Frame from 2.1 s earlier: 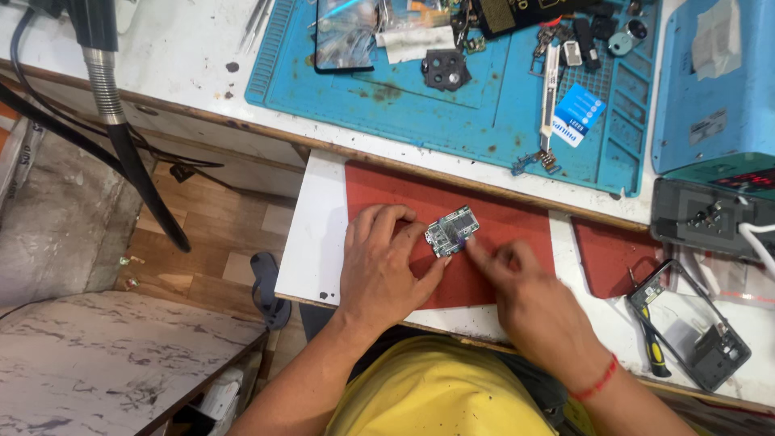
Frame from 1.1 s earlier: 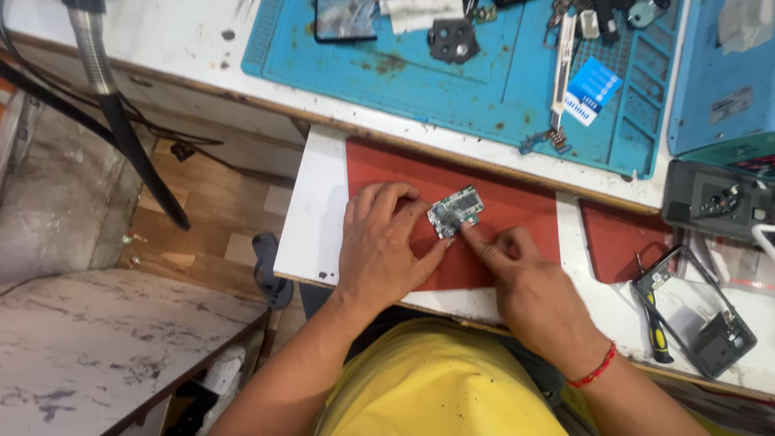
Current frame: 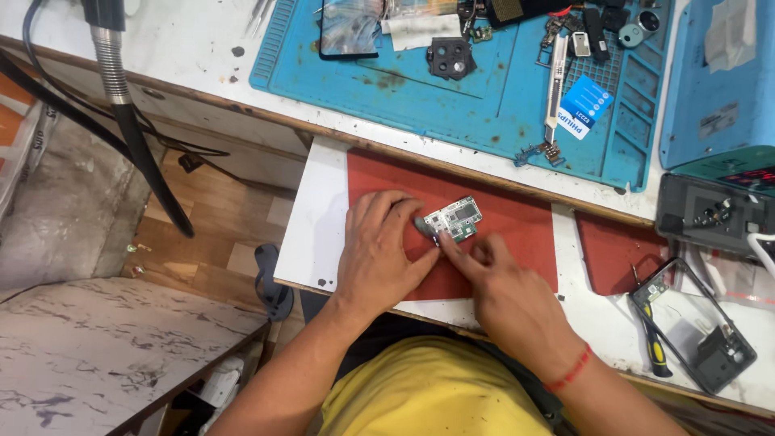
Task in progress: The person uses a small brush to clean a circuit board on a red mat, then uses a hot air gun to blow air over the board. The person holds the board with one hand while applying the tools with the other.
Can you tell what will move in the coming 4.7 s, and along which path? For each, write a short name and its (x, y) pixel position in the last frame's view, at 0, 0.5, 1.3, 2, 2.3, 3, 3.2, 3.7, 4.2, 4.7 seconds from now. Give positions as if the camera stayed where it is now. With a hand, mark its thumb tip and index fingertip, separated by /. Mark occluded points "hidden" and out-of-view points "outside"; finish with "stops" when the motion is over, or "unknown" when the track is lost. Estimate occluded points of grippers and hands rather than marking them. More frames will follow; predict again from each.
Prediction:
small purple-handled brush: (432, 234) (443, 233) (469, 203) (476, 202) (435, 235) (453, 229) (462, 213) (448, 228) (471, 225) (477, 216)
left hand: (437, 250)/(422, 203) (442, 249)/(422, 210) (439, 252)/(421, 217) (440, 247)/(421, 212) (439, 244)/(420, 205) (442, 249)/(425, 206) (443, 251)/(422, 214) stops
right hand: (493, 283)/(447, 236) (502, 283)/(456, 237) (515, 253)/(483, 207) (520, 257)/(492, 207) (492, 286)/(448, 231) (507, 288)/(464, 230) (508, 270)/(475, 218) (503, 284)/(460, 227) (516, 280)/(482, 223) (529, 271)/(493, 220)

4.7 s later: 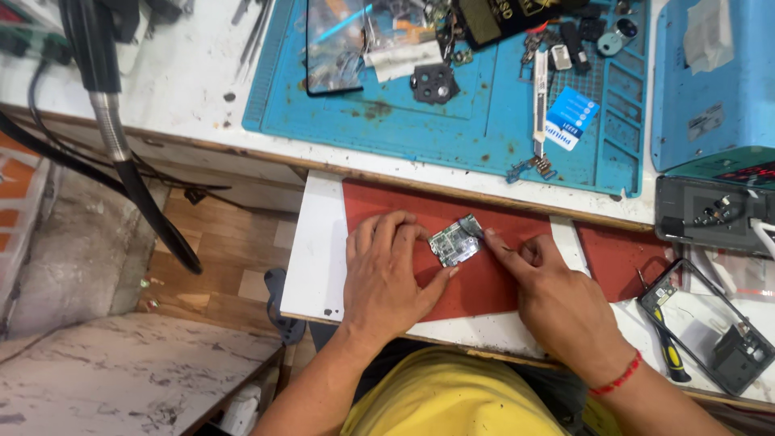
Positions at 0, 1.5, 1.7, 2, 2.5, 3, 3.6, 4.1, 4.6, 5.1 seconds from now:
small purple-handled brush: (477, 231) (452, 258) (461, 249) (459, 248) (486, 221) (481, 227) (477, 236) (481, 218) (460, 256) (471, 234)
right hand: (535, 283)/(494, 235) (509, 302)/(464, 258) (513, 295)/(466, 243) (508, 296)/(469, 246) (533, 271)/(501, 222) (526, 286)/(498, 233) (527, 284)/(489, 239) (527, 264)/(494, 219) (518, 302)/(471, 254) (521, 274)/(485, 236)

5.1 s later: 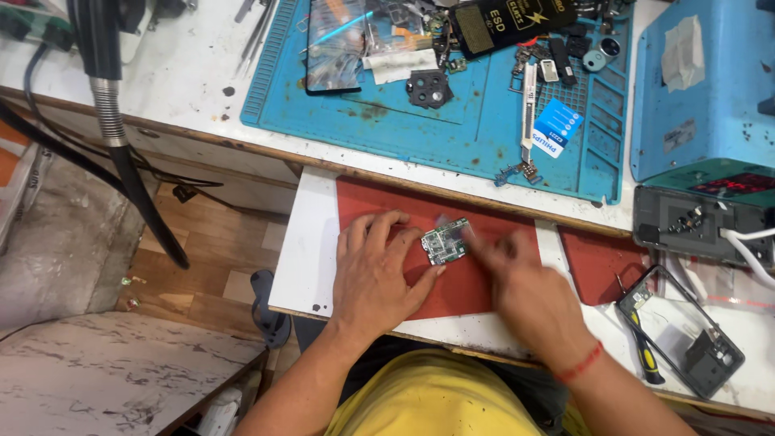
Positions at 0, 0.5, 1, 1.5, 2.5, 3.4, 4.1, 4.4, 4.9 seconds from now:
small green circuit board: (447, 241) (444, 241) (445, 242) (467, 244) (467, 244) (459, 239) (463, 243) (460, 247) (457, 246)
small purple-handled brush: (457, 230) (453, 223) (457, 225) (461, 222) (482, 231) (450, 244) (455, 250) (468, 231) (469, 223)
left hand: (438, 270)/(417, 234) (437, 269)/(417, 232) (435, 269)/(417, 229) (388, 302)/(351, 242) (398, 310)/(354, 240) (447, 267)/(428, 228) (449, 271)/(428, 231) stops
right hand: (503, 269)/(470, 233) (499, 270)/(467, 226) (504, 274)/(471, 229) (509, 265)/(475, 225) (520, 279)/(494, 233) (504, 297)/(459, 239) (510, 292)/(464, 246) (521, 281)/(484, 229) (518, 274)/(487, 226)

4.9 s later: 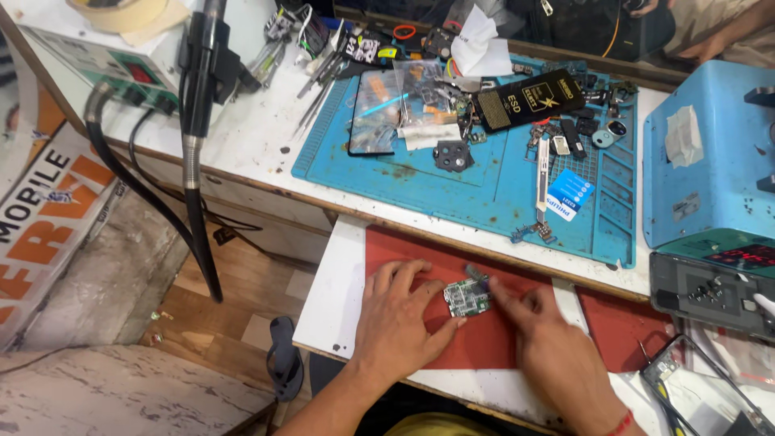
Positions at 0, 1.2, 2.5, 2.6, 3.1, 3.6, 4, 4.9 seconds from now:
small purple-handled brush: (481, 279) (478, 293) (469, 318) (464, 299) (471, 296) (465, 314) (487, 301) (488, 285)
right hand: (527, 331)/(498, 283) (523, 349)/(487, 290) (526, 369)/(482, 313) (508, 347)/(480, 297) (523, 353)/(479, 298) (515, 367)/(476, 314) (538, 372)/(497, 301) (528, 336)/(499, 289)

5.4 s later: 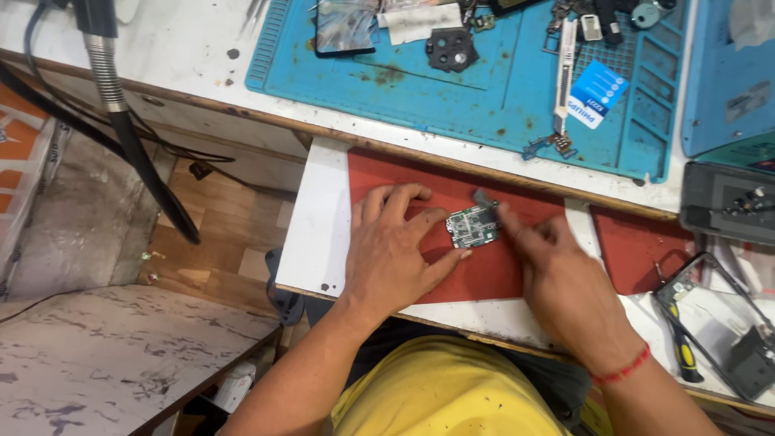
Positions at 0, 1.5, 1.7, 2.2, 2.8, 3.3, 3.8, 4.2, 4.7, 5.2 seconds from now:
small purple-handled brush: (489, 203) (486, 216) (497, 203) (486, 222) (472, 232) (477, 237) (464, 239) (471, 231) (461, 234) (469, 222)
right hand: (531, 258)/(504, 209) (534, 269)/(499, 223) (542, 252)/(511, 207) (545, 275)/(494, 219) (524, 284)/(482, 231) (535, 297)/(490, 237) (526, 298)/(476, 240) (530, 287)/(481, 229) (520, 288)/(472, 234) (524, 276)/(481, 220)

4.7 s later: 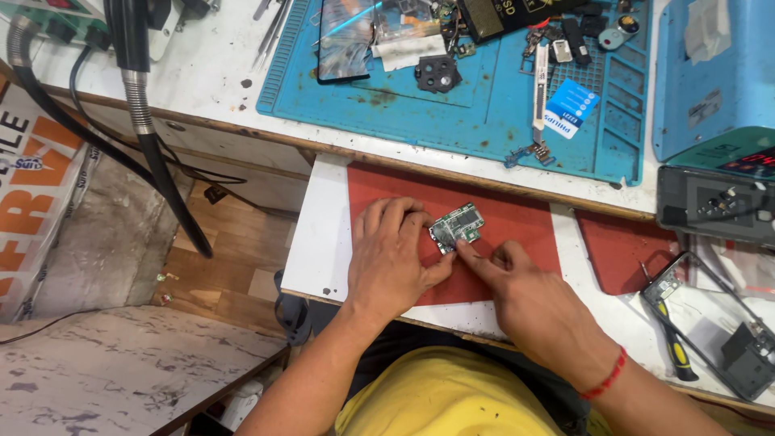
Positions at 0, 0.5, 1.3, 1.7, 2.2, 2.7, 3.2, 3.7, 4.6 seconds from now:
small purple-handled brush: (451, 240) (457, 229) (473, 233) (479, 234) (459, 236) (466, 243) (468, 219) (471, 230) (485, 219)
right hand: (507, 289)/(461, 239) (510, 277)/(469, 227) (524, 281)/(477, 232) (527, 285)/(490, 232) (514, 281)/(474, 234) (523, 292)/(480, 240) (514, 267)/(482, 217) (524, 283)/(483, 232) (528, 270)/(496, 220)

